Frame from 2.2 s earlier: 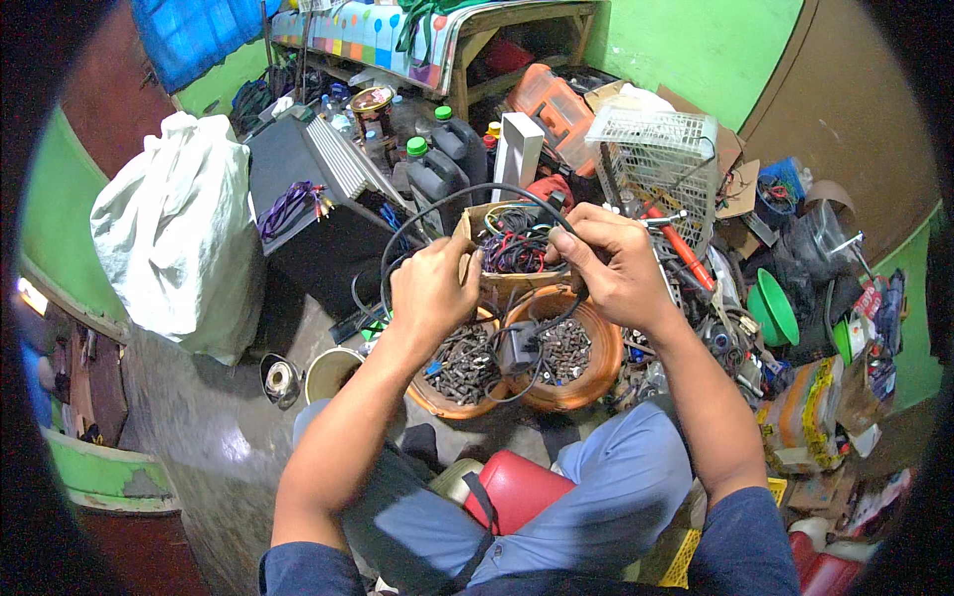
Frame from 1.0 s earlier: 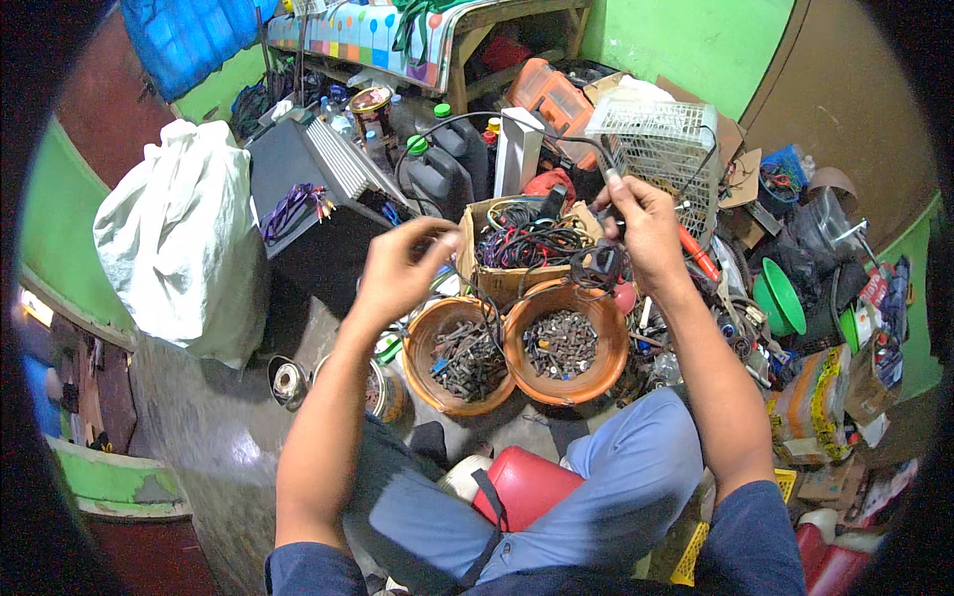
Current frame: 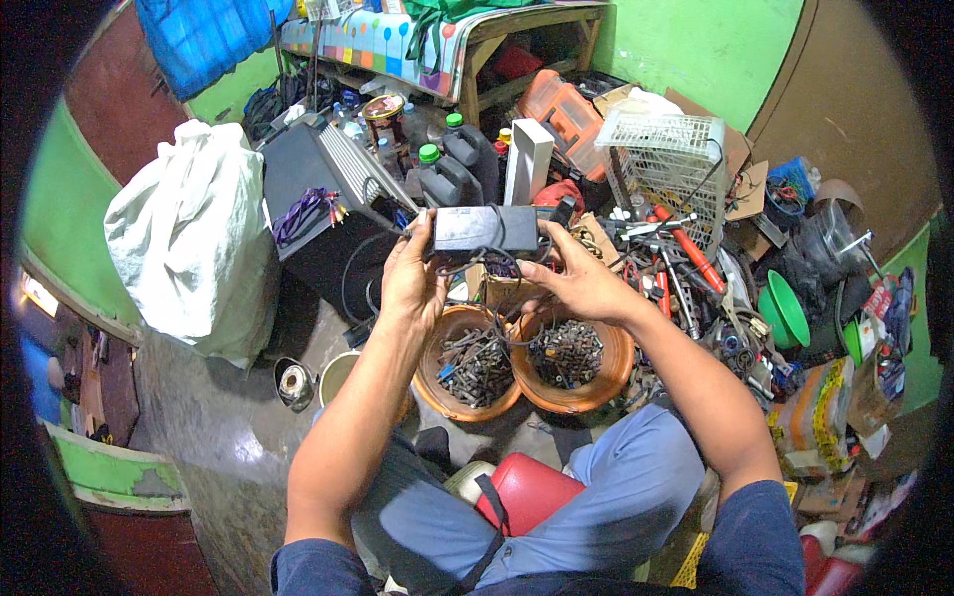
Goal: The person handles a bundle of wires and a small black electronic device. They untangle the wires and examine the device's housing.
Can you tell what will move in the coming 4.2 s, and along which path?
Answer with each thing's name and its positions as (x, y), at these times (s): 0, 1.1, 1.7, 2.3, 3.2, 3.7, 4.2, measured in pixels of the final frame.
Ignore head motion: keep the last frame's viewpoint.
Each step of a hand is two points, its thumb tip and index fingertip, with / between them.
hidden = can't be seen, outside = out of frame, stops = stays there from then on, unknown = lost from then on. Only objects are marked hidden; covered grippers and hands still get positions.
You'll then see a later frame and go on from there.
black power adapter with cable: (484, 229) (384, 203) (374, 213) (455, 343) (451, 365) (462, 360) (439, 372)
left hand: (422, 214)/(435, 212) (337, 214)/(351, 211) (334, 214)/(349, 215) (446, 321)/(440, 313) (513, 254)/(522, 285) (333, 188)/(361, 204) (507, 247)/(510, 222)
right hand: (523, 262)/(524, 232) (650, 204)/(641, 201) (633, 199)/(630, 223) (567, 272)/(564, 266) (529, 265)/(543, 197) (544, 309)/(544, 304) (551, 228)/(546, 255)

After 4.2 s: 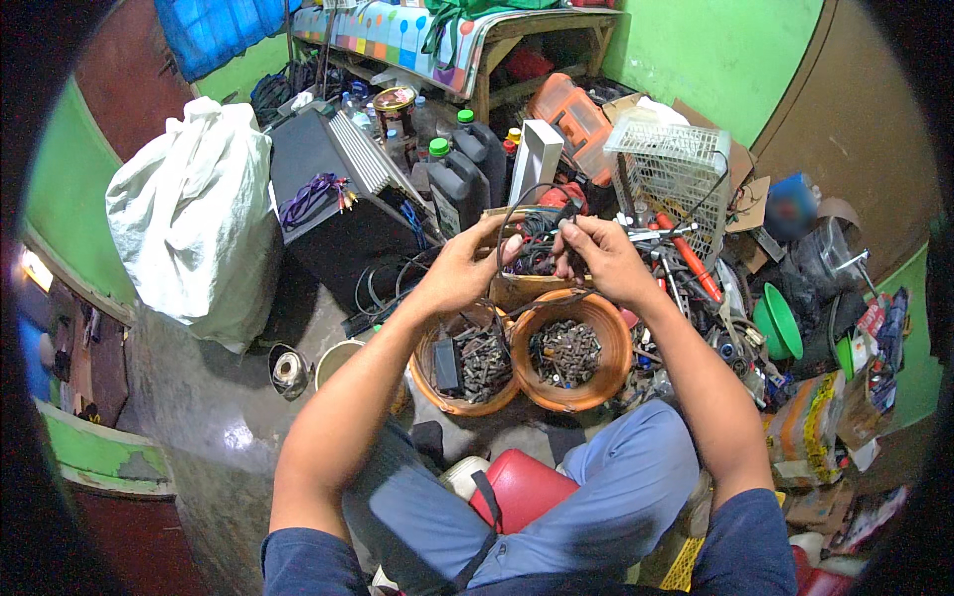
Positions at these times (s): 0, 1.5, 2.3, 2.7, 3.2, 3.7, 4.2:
black power adapter with cable: (444, 362) (443, 360) (453, 349) (474, 325) (480, 220) (497, 221) (539, 241)
left hand: (520, 240)/(523, 217) (448, 298)/(445, 291) (467, 374)/(436, 332) (483, 351)/(450, 321) (481, 256)/(469, 190) (475, 249)/(475, 205) (503, 276)/(538, 230)
right hand: (564, 225)/(556, 251) (557, 266)/(560, 267) (523, 312)/(522, 308) (575, 298)/(571, 290) (586, 217)/(586, 202) (584, 221)/(570, 187) (554, 249)/(553, 239)

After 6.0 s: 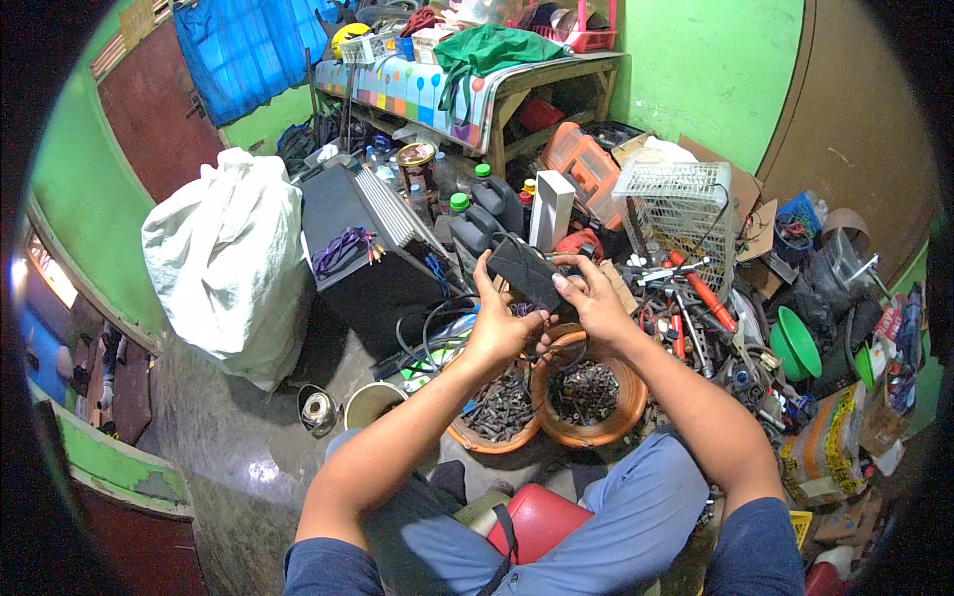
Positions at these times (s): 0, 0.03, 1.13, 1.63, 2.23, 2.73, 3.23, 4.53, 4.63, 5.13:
black power adapter with cable: (526, 274) (525, 274) (565, 251) (532, 345) (595, 234) (567, 290) (618, 237) (578, 270) (571, 328) (588, 257)
left hand: (551, 315)/(491, 261) (550, 317)/(492, 262) (532, 324)/(535, 319) (511, 312)/(500, 303) (550, 309)/(553, 307) (547, 304)/(545, 322) (555, 317)/(561, 333) (562, 337)/(557, 356) (548, 345)/(543, 349) (553, 313)/(550, 325)
right hand: (555, 279)/(549, 268) (556, 278)/(550, 266) (577, 267)/(568, 252) (545, 361)/(547, 329) (620, 246)/(596, 250) (577, 305)/(587, 272) (642, 267)/(621, 242) (617, 276)/(596, 286) (603, 314)/(584, 312) (602, 262)/(610, 264)

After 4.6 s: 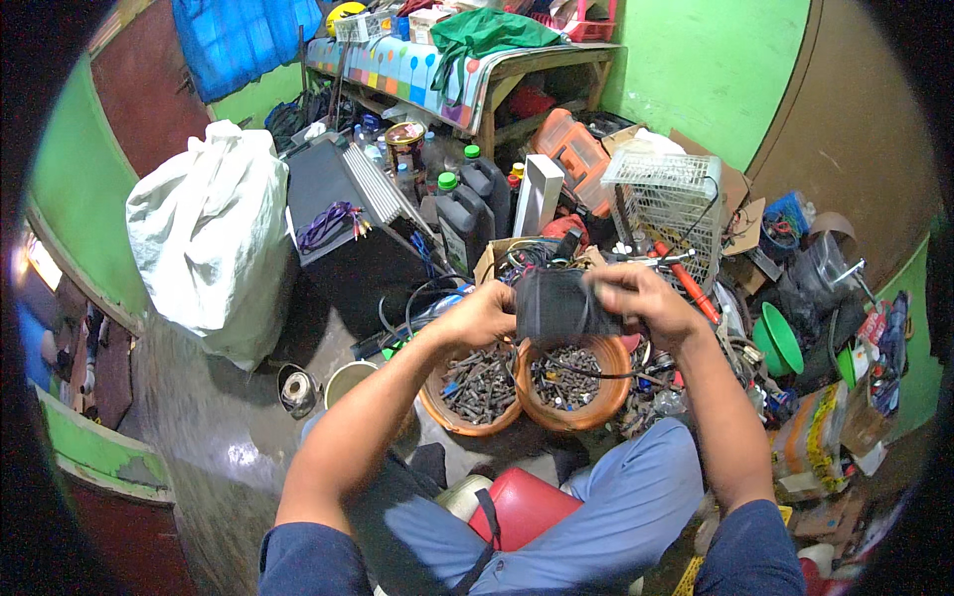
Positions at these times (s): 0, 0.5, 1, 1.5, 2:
black power adapter with cable: (563, 307) (581, 239) (548, 369) (551, 253) (580, 227)
left hand: (539, 323)/(533, 328) (545, 292)/(541, 304) (513, 316)/(506, 304) (534, 284)/(531, 297) (549, 301)/(551, 315)
right hand: (598, 292)/(578, 290) (595, 245)/(602, 248) (565, 367)/(556, 347) (568, 258)/(581, 253) (613, 230)/(595, 245)

